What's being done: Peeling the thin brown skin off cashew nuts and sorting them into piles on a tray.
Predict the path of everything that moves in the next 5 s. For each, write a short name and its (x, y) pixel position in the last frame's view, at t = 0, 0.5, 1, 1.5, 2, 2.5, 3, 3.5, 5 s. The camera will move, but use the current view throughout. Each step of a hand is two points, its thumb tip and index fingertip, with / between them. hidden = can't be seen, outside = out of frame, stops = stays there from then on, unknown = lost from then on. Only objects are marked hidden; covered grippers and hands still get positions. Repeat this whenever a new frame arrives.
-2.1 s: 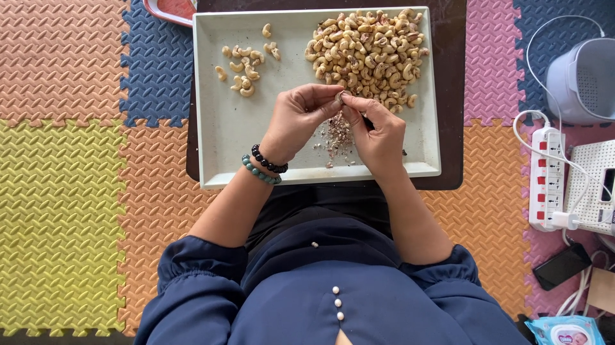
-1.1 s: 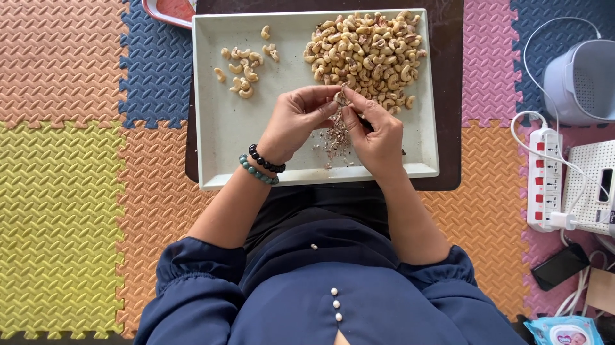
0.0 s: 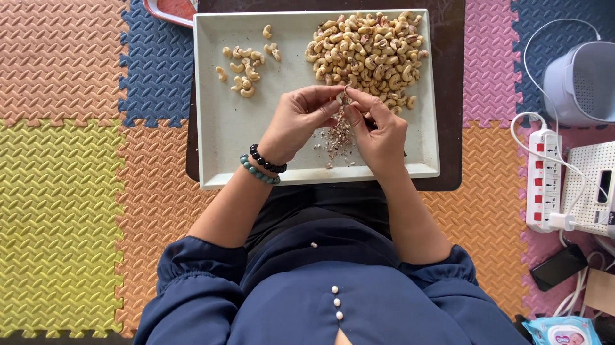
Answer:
small black-handled peeling knife: (370, 122) (373, 122) (370, 123) (371, 122) (371, 122) (371, 122) (381, 125) (391, 128) (376, 124)
cashew nut: (342, 97) (342, 99) (341, 98) (343, 101) (341, 100) (342, 96) (327, 90) (267, 87) (267, 87)
left hand: (339, 102)/(340, 88) (341, 106)/(339, 91) (343, 104)/(339, 89) (343, 109)/(341, 95) (340, 106)/(339, 94) (338, 103)/(339, 86) (330, 94)/(327, 81) (319, 79)/(323, 80) (339, 100)/(339, 92)
right hand: (344, 106)/(346, 90) (346, 106)/(343, 96) (348, 107)/(345, 92) (348, 103)/(345, 94) (351, 100)/(346, 93) (346, 105)/(346, 91) (362, 99)/(357, 86) (373, 100)/(373, 84) (352, 108)/(348, 96)

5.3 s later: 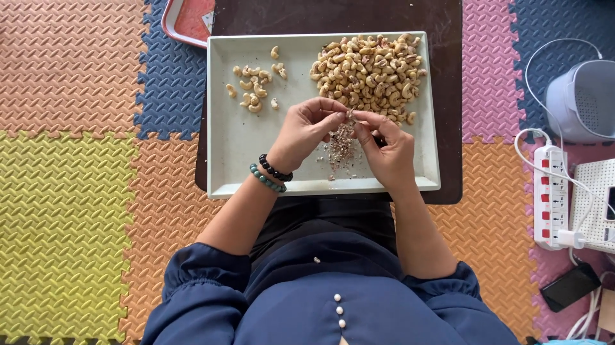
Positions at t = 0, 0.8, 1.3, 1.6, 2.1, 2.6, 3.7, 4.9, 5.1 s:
small black-handled peeling knife: (379, 139) (377, 142) (392, 137) (393, 136) (388, 135) (382, 137) (375, 136) (370, 139) (375, 140)
small cashew piece: (349, 114) (349, 120) (320, 106) (304, 98) stops
left hand: (340, 115)/(342, 108) (347, 122)/(347, 114) (303, 101)/(304, 95) (351, 120)/(364, 117) (343, 126)/(357, 120) (342, 113)/(343, 94) (340, 117)/(346, 103) (343, 122)/(346, 101) (344, 122)/(345, 103)
right hand: (354, 123)/(351, 113) (350, 126)/(348, 120) (373, 117)/(372, 108) (375, 116)/(374, 107) (368, 116)/(367, 107) (362, 117)/(357, 107) (350, 124)/(351, 110) (348, 125)/(348, 111) (353, 121)/(347, 110)

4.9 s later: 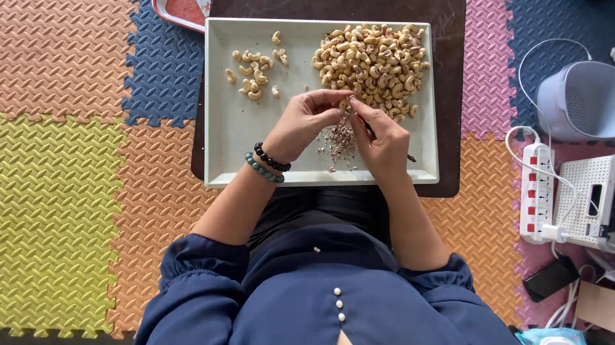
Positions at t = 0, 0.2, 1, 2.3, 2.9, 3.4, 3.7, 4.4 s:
left hand: (345, 112)/(348, 90) (346, 113)/(347, 93) (344, 111)/(345, 91) (336, 94)/(336, 90) (343, 111)/(342, 86) stops

